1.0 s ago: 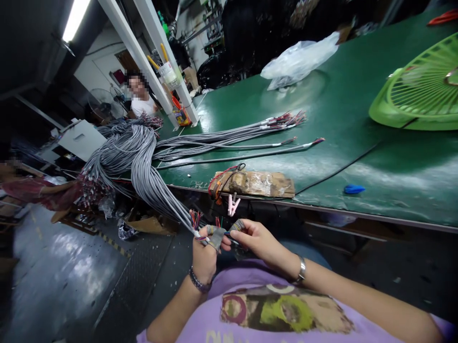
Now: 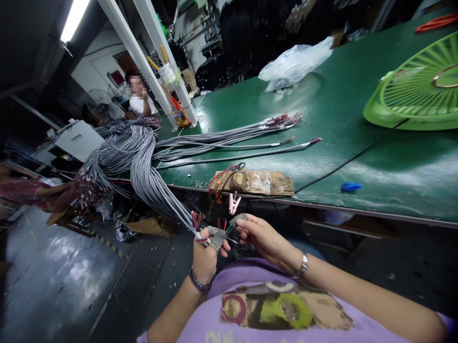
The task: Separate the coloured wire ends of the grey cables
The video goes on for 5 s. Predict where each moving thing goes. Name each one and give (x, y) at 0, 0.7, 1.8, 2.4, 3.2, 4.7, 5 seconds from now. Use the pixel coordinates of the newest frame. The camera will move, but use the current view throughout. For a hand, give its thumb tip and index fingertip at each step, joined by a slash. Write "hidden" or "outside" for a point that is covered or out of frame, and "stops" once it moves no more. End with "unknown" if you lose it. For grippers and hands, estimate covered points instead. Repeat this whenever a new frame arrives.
left hand: (223, 230)/(225, 238) (227, 232)/(228, 240) (235, 221)/(233, 230) (236, 222)/(234, 230) (234, 221)/(235, 232) (231, 218)/(232, 226) (229, 220)/(232, 227)
right hand: (234, 220)/(239, 228) (233, 221)/(238, 228) (239, 194)/(231, 209) (237, 194)/(228, 202) (240, 196)/(232, 210) (238, 195)/(232, 203) (238, 194)/(232, 201)

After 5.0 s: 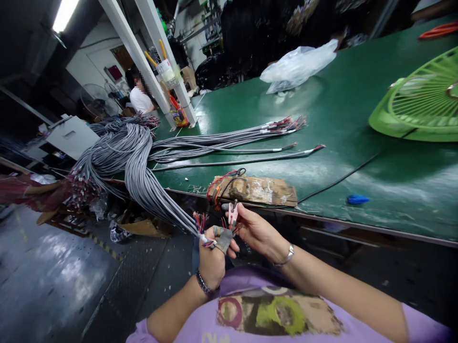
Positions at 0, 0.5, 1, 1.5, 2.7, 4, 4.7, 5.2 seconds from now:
bunch of grey cables with coloured wire ends: (171, 207) (172, 207) (172, 207) (171, 206) (171, 208) (173, 216) stops
left hand: (228, 231)/(230, 238) (232, 233)/(234, 242) (232, 236)/(233, 244) (226, 234)/(228, 241) (226, 237)/(227, 244) (229, 233)/(233, 244) (228, 240)/(232, 248) (237, 249)/(235, 259)
right hand: (237, 204)/(231, 211) (237, 204)/(232, 213) (240, 201)/(230, 210) (236, 209)/(233, 220) (239, 204)/(229, 210) (236, 204)/(229, 212) (240, 224)/(229, 231) (229, 240)/(233, 247)

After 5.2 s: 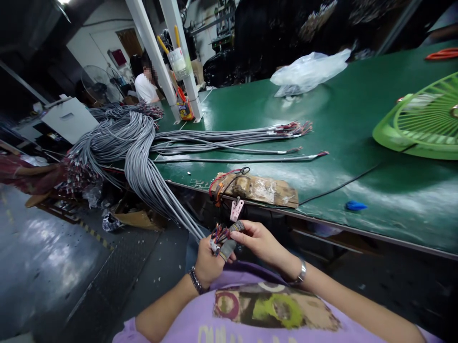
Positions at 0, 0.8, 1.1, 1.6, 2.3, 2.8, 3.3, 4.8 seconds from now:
left hand: (237, 244)/(234, 254) (229, 229)/(230, 237) (232, 227)/(234, 238) (234, 238)/(235, 251) (230, 235)/(231, 245) (227, 233)/(227, 243) (235, 225)/(231, 235) (230, 226)/(229, 236)
right hand: (231, 235)/(234, 242) (243, 200)/(233, 212) (242, 200)/(235, 209) (238, 234)/(237, 241) (234, 231)/(236, 237) (242, 218)/(244, 229) (244, 201)/(237, 216) (240, 198)/(232, 206)

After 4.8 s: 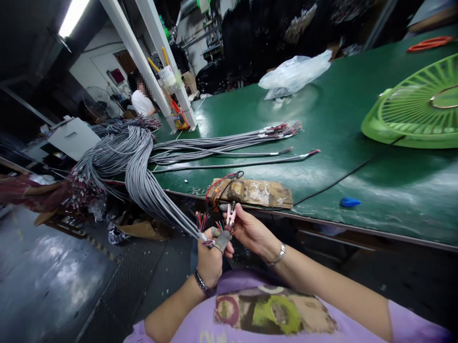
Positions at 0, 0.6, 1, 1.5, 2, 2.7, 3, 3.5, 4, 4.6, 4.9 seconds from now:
left hand: (227, 231)/(226, 242) (235, 247)/(232, 257) (221, 235)/(221, 243) (230, 232)/(230, 240) (228, 237)/(228, 248) (224, 240)/(226, 250) (221, 235)/(222, 244) (224, 235)/(225, 242) (227, 231)/(227, 238) (223, 236)/(224, 242) (225, 234)/(226, 241)
right hand: (235, 203)/(228, 212) (229, 240)/(230, 246) (243, 208)/(233, 222) (237, 204)/(226, 213) (241, 208)/(230, 219) (230, 237)/(236, 244) (229, 239)/(236, 245) (234, 211)/(230, 224) (236, 204)/(227, 213) stops

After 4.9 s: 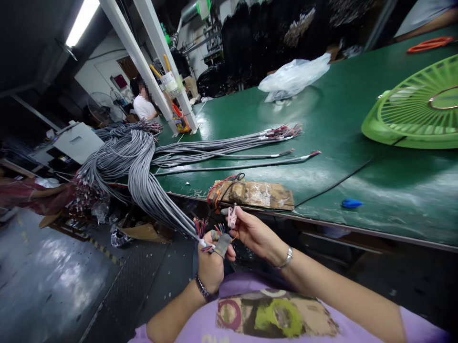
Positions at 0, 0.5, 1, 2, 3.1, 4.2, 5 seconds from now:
bunch of grey cables with coloured wire ends: (172, 209) (172, 210) (171, 208) (171, 212) (174, 207) (174, 214) (156, 215)
left hand: (226, 235)/(227, 242) (226, 238)/(226, 245) (224, 232)/(226, 240) (225, 242)/(226, 245) (228, 238)/(229, 237) (234, 250)/(232, 235) (203, 252)/(213, 250)
right hand: (235, 207)/(228, 213) (240, 205)/(230, 215) (238, 207)/(228, 215) (230, 236)/(235, 241) (236, 205)/(229, 212) (239, 243)/(237, 242) (254, 248)/(253, 242)

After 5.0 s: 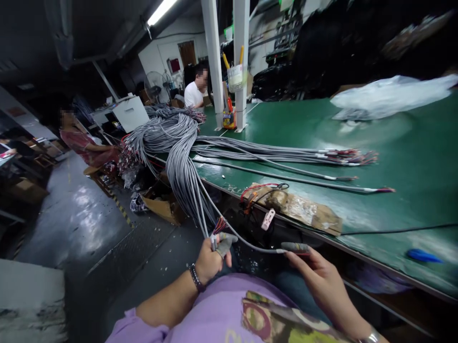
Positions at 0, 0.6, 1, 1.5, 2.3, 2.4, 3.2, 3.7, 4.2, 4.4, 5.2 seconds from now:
bunch of grey cables with coloured wire ends: (195, 193) (206, 198) (202, 194) (209, 199) (209, 194) (209, 194) (210, 192) (208, 193) (207, 191) (209, 190) (211, 191)
left hand: (232, 239)/(238, 242) (271, 260)/(262, 260) (254, 244)/(246, 249) (262, 252)/(254, 251) (254, 236)/(252, 242) (254, 236)/(252, 242) (254, 240)/(251, 251) (252, 239)/(246, 248) (252, 240)/(246, 248) (254, 239)/(248, 248) (257, 244)/(250, 250)
right hand: (284, 255)/(282, 250) (269, 247)/(268, 251) (271, 233)/(269, 243) (259, 239)/(260, 243) (260, 242)/(261, 247) (260, 243)/(260, 248) (258, 239)/(259, 243) (259, 239)/(264, 247) (276, 229)/(270, 239) (269, 232)/(267, 241) (261, 238)/(261, 242)

